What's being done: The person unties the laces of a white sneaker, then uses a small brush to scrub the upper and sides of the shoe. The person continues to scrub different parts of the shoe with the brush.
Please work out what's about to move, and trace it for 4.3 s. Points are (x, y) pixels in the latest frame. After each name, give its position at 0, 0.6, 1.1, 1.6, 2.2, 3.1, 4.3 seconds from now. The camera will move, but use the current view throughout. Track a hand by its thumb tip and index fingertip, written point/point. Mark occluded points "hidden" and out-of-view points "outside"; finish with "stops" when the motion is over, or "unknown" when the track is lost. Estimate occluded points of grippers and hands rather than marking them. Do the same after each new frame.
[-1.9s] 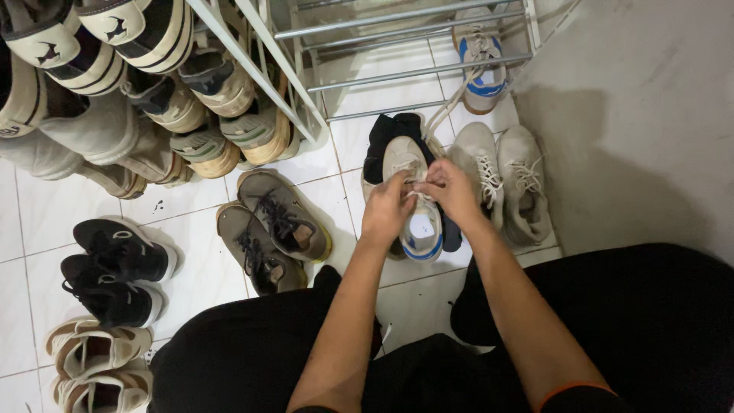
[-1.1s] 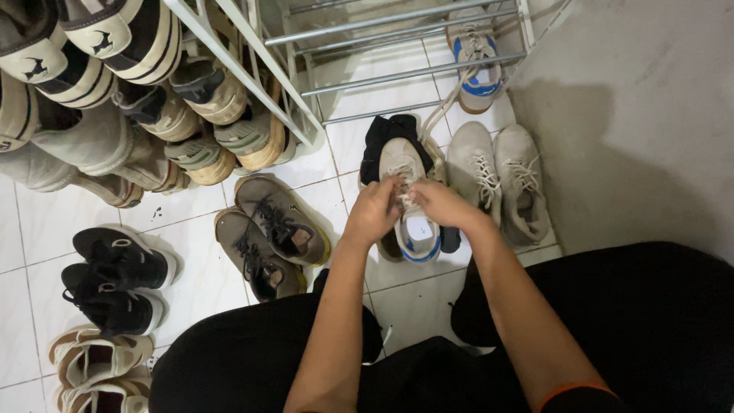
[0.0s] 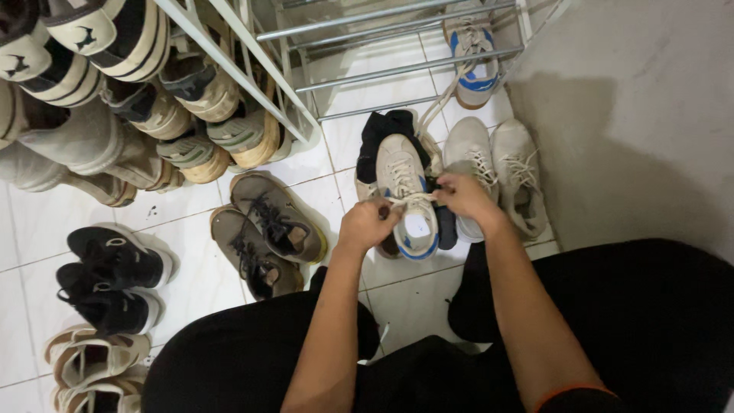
white sneaker with blue trim: (407, 195) (409, 158) (409, 99) (424, 26) (437, 8) (419, 68) (419, 68)
white sneaker with blue trim: (471, 54) (471, 54) (471, 54) (471, 54) (471, 39) (425, 146) (410, 195)
left hand: (402, 212)/(389, 210) (398, 179)/(389, 164) (391, 130)/(383, 122) (425, 133)/(411, 94) (426, 111)/(424, 90) (422, 172)/(404, 162) (386, 201)/(388, 207)
right hand: (434, 195)/(438, 182) (424, 176)/(432, 146) (421, 131)/(427, 112) (437, 91)/(439, 84) (469, 95)/(482, 82) (423, 190)/(435, 174) (413, 210)/(417, 205)

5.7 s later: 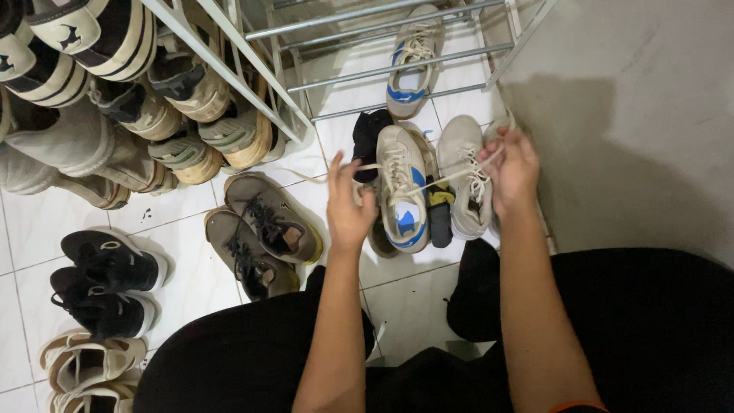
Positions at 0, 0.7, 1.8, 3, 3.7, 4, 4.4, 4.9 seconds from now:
left hand: (362, 190)/(356, 163) (390, 187)/(376, 190) (413, 188)/(402, 161) (394, 187)/(401, 171) (388, 178)/(388, 169) (389, 172)/(390, 167) (347, 166)/(353, 167) (337, 191)/(324, 198)
right hand: (509, 135)/(498, 136) (434, 174)/(430, 177) (393, 176)/(390, 169) (400, 191)/(398, 175) (405, 184)/(397, 179) (405, 173)/(400, 172) (465, 140)/(470, 136) (482, 173)/(492, 159)

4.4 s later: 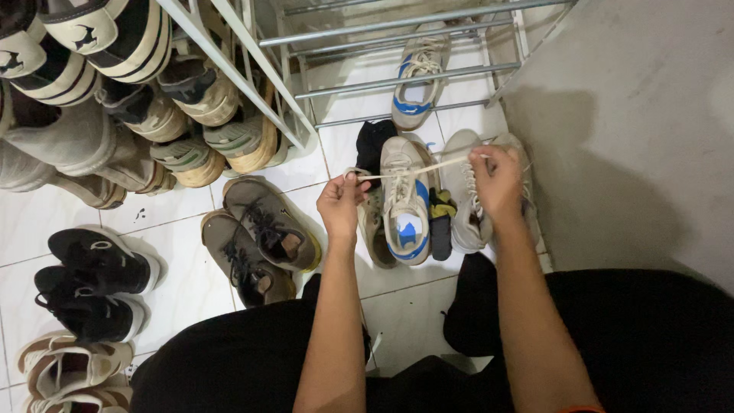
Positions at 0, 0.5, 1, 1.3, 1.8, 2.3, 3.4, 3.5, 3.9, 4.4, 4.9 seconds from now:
left hand: (351, 176)/(356, 177) (338, 200)/(324, 205) (389, 217)/(380, 211) (375, 199)/(367, 204) (361, 184)/(370, 184) (391, 195)/(376, 180) (394, 200)/(393, 177) (390, 201)/(391, 179) (399, 205)/(394, 189) (372, 203)/(371, 200) (389, 219)/(368, 203)
right hand: (471, 156)/(475, 153) (485, 189)/(495, 176) (426, 203)/(427, 200) (434, 194)/(437, 191) (437, 189)/(428, 186) (403, 194)/(406, 183) (402, 199)/(400, 193) (403, 199)/(400, 193) (407, 196)/(402, 192) (429, 194)/(429, 196) (428, 199)/(440, 179)

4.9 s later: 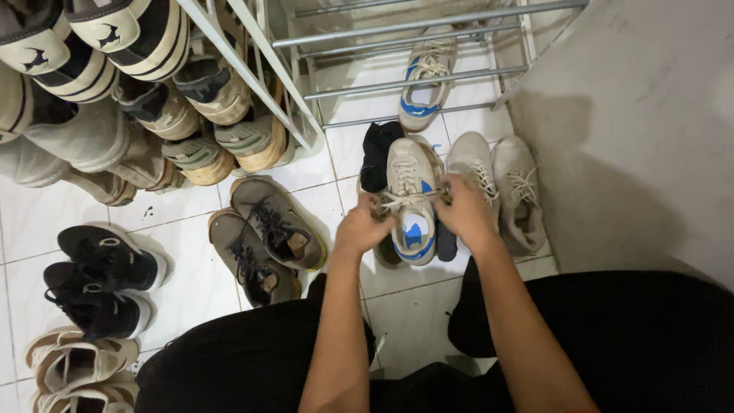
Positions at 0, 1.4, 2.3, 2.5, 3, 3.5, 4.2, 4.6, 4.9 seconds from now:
white sneaker with blue trim: (428, 79) (428, 79) (434, 69) (438, 60) (441, 57) (439, 75) stops
white sneaker with blue trim: (412, 202) (479, 151) (472, 66) (474, 57) (478, 49) (477, 66) stops
gray and yellow scrub brush: (446, 243) (446, 243) (446, 243) (446, 243) (446, 243) (446, 243) (477, 159) (470, 189) (468, 218)
cream sneaker with pale green laces: (380, 233) (380, 233) (380, 233) (380, 233) (380, 233) (380, 233) (394, 190) (389, 198) (385, 208)
left hand: (395, 219)/(373, 202) (405, 146)/(394, 120) (451, 129)/(433, 116) (459, 121)/(437, 100) (460, 116)/(422, 95) (433, 189)/(416, 166) (424, 231)/(403, 198) (413, 242)/(402, 221) (416, 250)/(399, 237)
right hand: (434, 199)/(446, 179) (474, 185)/(487, 174) (468, 122)/(483, 105) (469, 113)/(491, 90) (470, 113)/(499, 83) (448, 181)/(469, 163) (441, 222)/(445, 193) (441, 226)/(444, 201) (429, 245)/(454, 201)

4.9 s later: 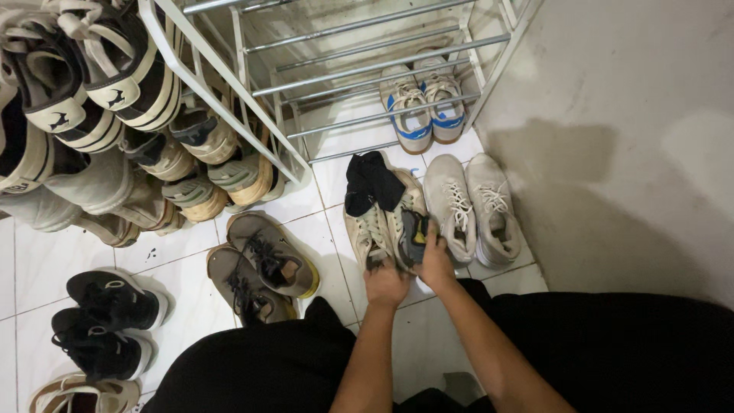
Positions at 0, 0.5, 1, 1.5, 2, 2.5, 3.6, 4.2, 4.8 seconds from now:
gray and yellow scrub brush: (416, 235) (397, 250) (389, 257) (401, 262) (404, 258) (406, 257) (377, 252) (387, 215) (368, 229)
cream sneaker with pale green laces: (406, 216) (396, 231) (377, 249) (377, 251) (377, 253) (376, 250) (392, 204) (379, 213) (375, 210)
cream sneaker with pale green laces: (369, 235) (354, 243) (336, 253) (330, 259) stops
black socks: (370, 182) (365, 188) (341, 195) stops
left hand: (404, 273)/(386, 262) (383, 266)/(366, 260) (370, 276)/(341, 267) (396, 292)/(379, 277) (391, 287)/(370, 275) (390, 267)/(378, 267) (372, 208)/(378, 215) (376, 221)/(380, 223) (352, 218)/(359, 225)
right hand: (415, 267)/(435, 223) (394, 279)/(411, 237) (394, 268)/(403, 242) (403, 273)/(419, 244) (398, 263)/(419, 247) (399, 258)/(415, 237) (389, 246)/(387, 198) (400, 208)/(399, 183) (391, 222)/(383, 208)

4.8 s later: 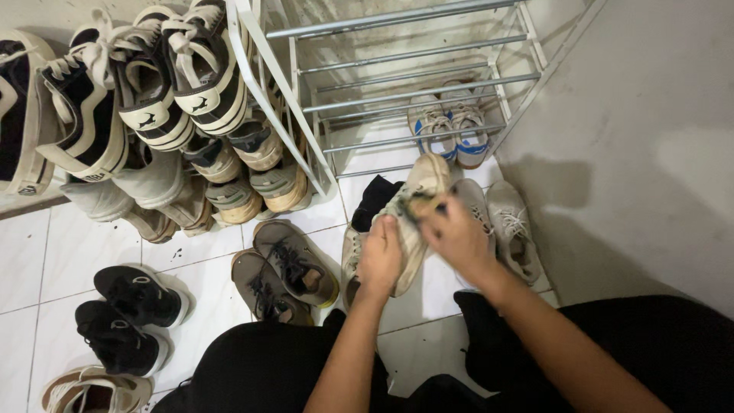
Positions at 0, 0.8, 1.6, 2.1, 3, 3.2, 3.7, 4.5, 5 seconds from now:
gray and yellow scrub brush: (422, 211) (424, 204) (421, 207) (431, 197) (416, 224) (428, 205) (420, 217) (413, 221) (452, 184)
left hand: (390, 217)/(394, 227) (399, 215)/(397, 226) (400, 210)/(399, 223) (409, 210)/(406, 222) (393, 207)/(395, 217) (402, 212)/(401, 221) (400, 208)/(400, 219) (391, 209)/(392, 222) (414, 215)/(410, 228)
right hand: (424, 225)/(418, 211) (420, 216)/(423, 195) (419, 218)/(423, 195) (426, 212)/(431, 188) (411, 235)/(415, 213) (426, 217)/(426, 197) (415, 225)/(419, 205) (408, 230)/(413, 211) (446, 193)/(454, 173)

